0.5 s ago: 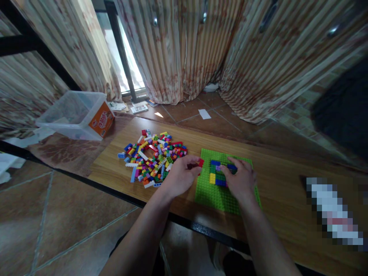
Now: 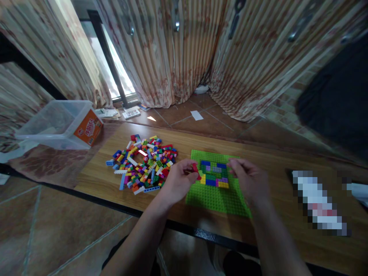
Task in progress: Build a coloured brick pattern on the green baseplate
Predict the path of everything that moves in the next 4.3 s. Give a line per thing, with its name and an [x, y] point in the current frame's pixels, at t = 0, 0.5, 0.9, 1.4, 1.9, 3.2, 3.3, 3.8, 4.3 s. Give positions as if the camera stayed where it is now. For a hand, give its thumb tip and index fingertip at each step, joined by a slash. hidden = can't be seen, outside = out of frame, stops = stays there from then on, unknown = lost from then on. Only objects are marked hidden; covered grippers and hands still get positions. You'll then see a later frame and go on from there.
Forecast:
red brick: [195, 168] [204, 170] [205, 166] [194, 162] [193, 162] hidden hidden hidden hidden
left hand: [201, 175]/[202, 168] [209, 175]/[211, 172] [209, 171]/[211, 165] [200, 165]/[200, 160] [198, 166]/[199, 161] [136, 154]/[141, 147] [136, 154]/[141, 147] [134, 154]/[138, 146] [129, 154]/[133, 145]
right hand: [232, 161]/[227, 161] [210, 175]/[207, 179] [238, 170]/[235, 174] [224, 174]/[221, 176] [220, 175]/[218, 176] [157, 191]/[155, 182] [156, 190]/[154, 182] [167, 180]/[167, 176] [152, 189]/[150, 185]

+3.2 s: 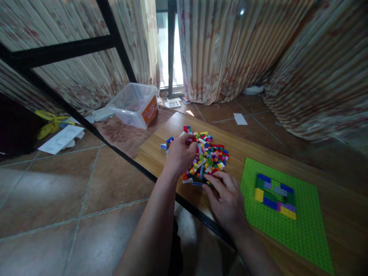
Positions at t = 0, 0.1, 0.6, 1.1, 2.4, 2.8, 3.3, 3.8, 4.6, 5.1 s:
left hand: [195, 144]/[199, 138] [195, 144]/[198, 138] [193, 143]/[196, 136] [188, 142]/[191, 134] [188, 149]/[192, 149] [187, 149]/[191, 148] [186, 145]/[188, 143] [184, 143]/[186, 139] [186, 142]/[188, 140] [157, 124]/[159, 121]
right hand: [206, 186]/[205, 176] [205, 185]/[203, 177] [219, 179]/[218, 175] [202, 182]/[198, 177] [211, 173]/[212, 168] [217, 172]/[217, 166] [209, 175]/[205, 170] [183, 183]/[187, 170] [210, 179]/[208, 172] [201, 180]/[200, 173]

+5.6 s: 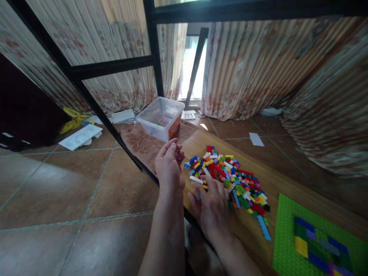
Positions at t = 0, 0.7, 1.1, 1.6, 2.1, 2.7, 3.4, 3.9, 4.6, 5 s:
orange brick: hidden hidden hidden hidden hidden [237, 175] [286, 215] [349, 253] hidden hidden
small white brick: hidden hidden hidden [206, 156] [221, 157] [256, 193] hidden hidden hidden hidden
left hand: [178, 144]/[177, 141] [179, 143]/[178, 141] [183, 143]/[181, 141] [188, 143]/[185, 140] [218, 156]/[214, 155] [242, 182]/[237, 188] [303, 225]/[288, 228] [358, 254]/[349, 251] [350, 256]/[346, 257] [343, 254]/[341, 256]
right hand: [194, 193]/[193, 184] [221, 208]/[222, 197] [227, 173]/[223, 168] [208, 157]/[206, 155] [224, 160]/[222, 164] [260, 196]/[251, 190] [288, 225]/[279, 205] [357, 263]/[338, 245] outside/[361, 260] outside/[344, 254]

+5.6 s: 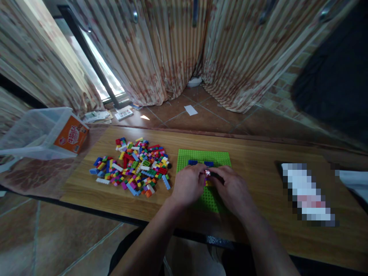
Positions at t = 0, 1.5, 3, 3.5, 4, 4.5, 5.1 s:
left hand: [203, 175]/[208, 171] [205, 172]/[208, 172] [204, 173]/[207, 176] [181, 162]/[188, 161] [139, 149]/[143, 147] [132, 152]/[136, 150] [139, 155]/[141, 153]
right hand: [212, 176]/[206, 171] [212, 169]/[208, 172] [212, 173]/[209, 174] [216, 167]/[214, 169] [182, 183]/[180, 181] [171, 181]/[168, 176] [179, 175]/[178, 172]

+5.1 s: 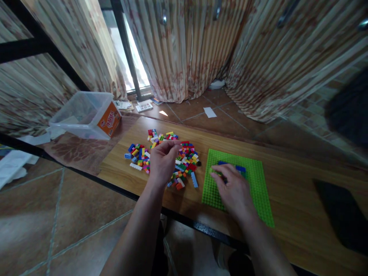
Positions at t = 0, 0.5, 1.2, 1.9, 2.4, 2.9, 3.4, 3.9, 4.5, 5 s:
left hand: [182, 146]/[183, 145] [191, 148]/[192, 147] [191, 148]/[192, 148] [192, 148]/[191, 147] [187, 146]/[186, 144] [171, 142]/[174, 140] [167, 143]/[171, 141] [165, 144]/[168, 142] [164, 145]/[167, 143] [163, 148]/[167, 148]
right hand: [214, 172]/[211, 170] [237, 178]/[235, 176] [237, 176]/[235, 178] [237, 176]/[235, 179] [253, 167]/[252, 168] [215, 177]/[212, 176] [188, 180]/[185, 176] [187, 175]/[184, 174] [187, 176]/[184, 174] [173, 178]/[174, 178]

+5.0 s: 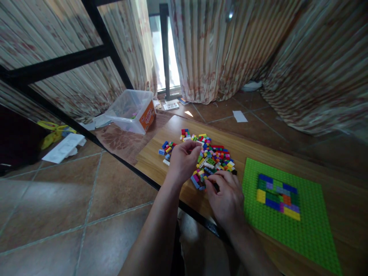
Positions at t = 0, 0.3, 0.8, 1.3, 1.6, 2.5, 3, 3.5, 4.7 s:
small yellow brick: hidden hidden hidden [226, 170] [239, 173] [282, 192] [280, 189] [281, 188] [275, 191]
small blue and green brick piece: hidden hidden hidden [223, 167] [235, 172] [251, 177] [248, 176] stops
left hand: [202, 148]/[206, 149] [205, 156]/[209, 157] [204, 157]/[208, 159] [229, 171]/[226, 174] [242, 175]/[237, 178] [253, 179]/[251, 180] [249, 178]/[248, 181] [245, 177]/[247, 180] [244, 177]/[247, 179]
right hand: [206, 180]/[206, 181] [213, 178]/[210, 176] [206, 177]/[205, 172] [228, 173]/[225, 170] [240, 175]/[235, 175] [288, 192]/[275, 189] [285, 192]/[273, 189] [288, 191]/[277, 189] [282, 191]/[275, 194]

